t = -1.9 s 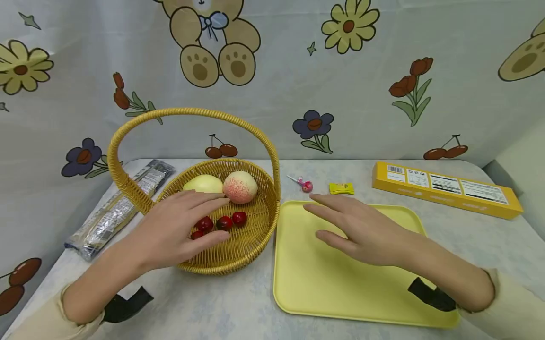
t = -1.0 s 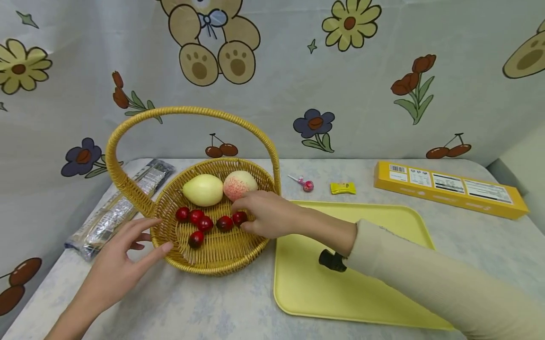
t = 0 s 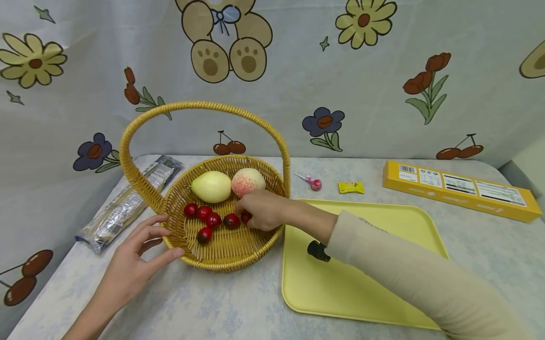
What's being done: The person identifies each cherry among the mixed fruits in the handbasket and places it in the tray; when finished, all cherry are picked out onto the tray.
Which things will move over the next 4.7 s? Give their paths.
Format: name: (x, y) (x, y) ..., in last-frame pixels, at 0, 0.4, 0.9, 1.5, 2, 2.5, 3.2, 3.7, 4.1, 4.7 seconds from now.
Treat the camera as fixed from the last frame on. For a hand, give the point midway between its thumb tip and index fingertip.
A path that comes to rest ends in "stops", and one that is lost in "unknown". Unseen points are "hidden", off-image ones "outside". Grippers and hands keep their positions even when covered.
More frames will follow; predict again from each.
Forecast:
red cherry: (245, 217) (246, 214) (263, 216) (316, 226) (323, 236) (325, 240) stops
right hand: (246, 222) (245, 221) (259, 220) (317, 232) (324, 240) (325, 240) (326, 230) (324, 224) (299, 215) (247, 226)

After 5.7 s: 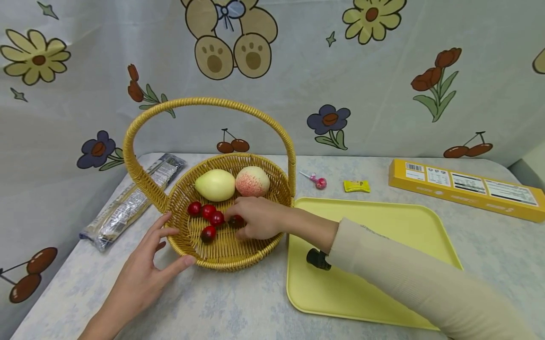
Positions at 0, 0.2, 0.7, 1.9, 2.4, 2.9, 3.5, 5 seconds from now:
dark red cherry: (237, 222) (238, 222) (237, 224) (272, 219) (328, 220) (357, 237) (355, 241) hidden
right hand: (233, 230) (234, 232) (234, 232) (267, 226) (324, 227) (352, 237) (350, 242) (220, 222)

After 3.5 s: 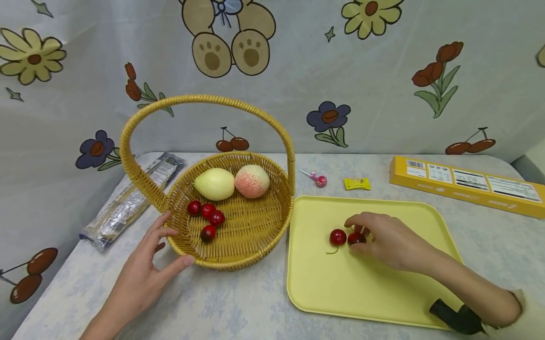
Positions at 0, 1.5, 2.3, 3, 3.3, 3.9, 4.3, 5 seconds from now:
red cherry: (217, 218) (217, 218) (216, 219) (237, 212) (259, 205) (321, 224) (356, 232) (375, 238)
right hand: (351, 241) (219, 221) (213, 225) (231, 218) (255, 211) (319, 231) (355, 237) (373, 242)

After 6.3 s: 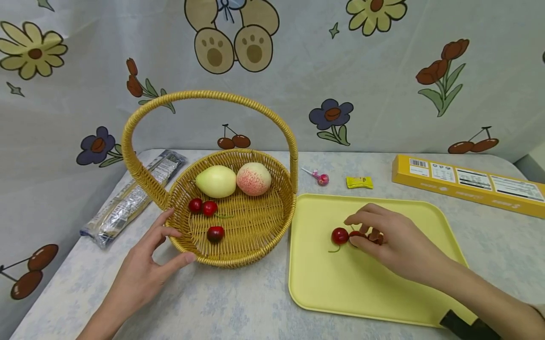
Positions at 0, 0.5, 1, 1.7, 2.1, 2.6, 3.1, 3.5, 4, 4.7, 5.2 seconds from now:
dark red cherry: (215, 234) (215, 234) (215, 234) (217, 234) (221, 237) (219, 231) (246, 223) (291, 219) (356, 237) (396, 240) (393, 241)
right hand: (351, 237) (291, 232) (238, 232) (217, 243) (221, 242) (219, 237) (244, 230) (290, 229) (356, 244) (397, 244) (397, 245)

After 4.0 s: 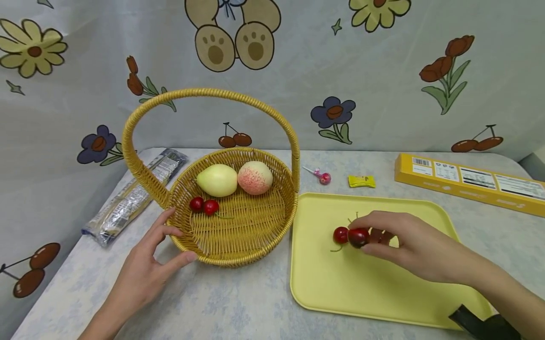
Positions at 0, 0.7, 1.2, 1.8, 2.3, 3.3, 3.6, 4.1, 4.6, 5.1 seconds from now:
dark red cherry: (359, 237) (399, 240) (396, 241) (401, 239) stops
bright red cherry: (211, 207) (211, 207) (211, 207) (211, 207) (211, 207) (211, 207) (211, 207) (210, 210) (217, 222) (219, 217)
right hand: (359, 244) (400, 244) (399, 244) (399, 243) (378, 238) (241, 212) (215, 217) (206, 219) (213, 232) (215, 226)

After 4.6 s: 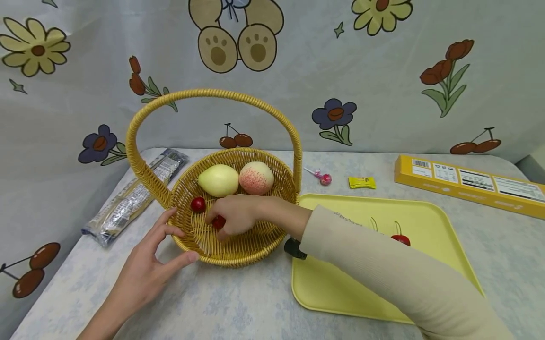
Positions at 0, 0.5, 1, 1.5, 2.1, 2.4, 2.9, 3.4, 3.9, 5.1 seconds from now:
bright red cherry: (219, 222) (221, 217) (236, 210) (268, 215) (335, 232) (352, 246) (354, 260) (354, 259) (352, 263) (352, 263)
right hand: (214, 232) (217, 226) (234, 215) (265, 223) (328, 238) (345, 253) (353, 267) (351, 264) (352, 257) (235, 210)

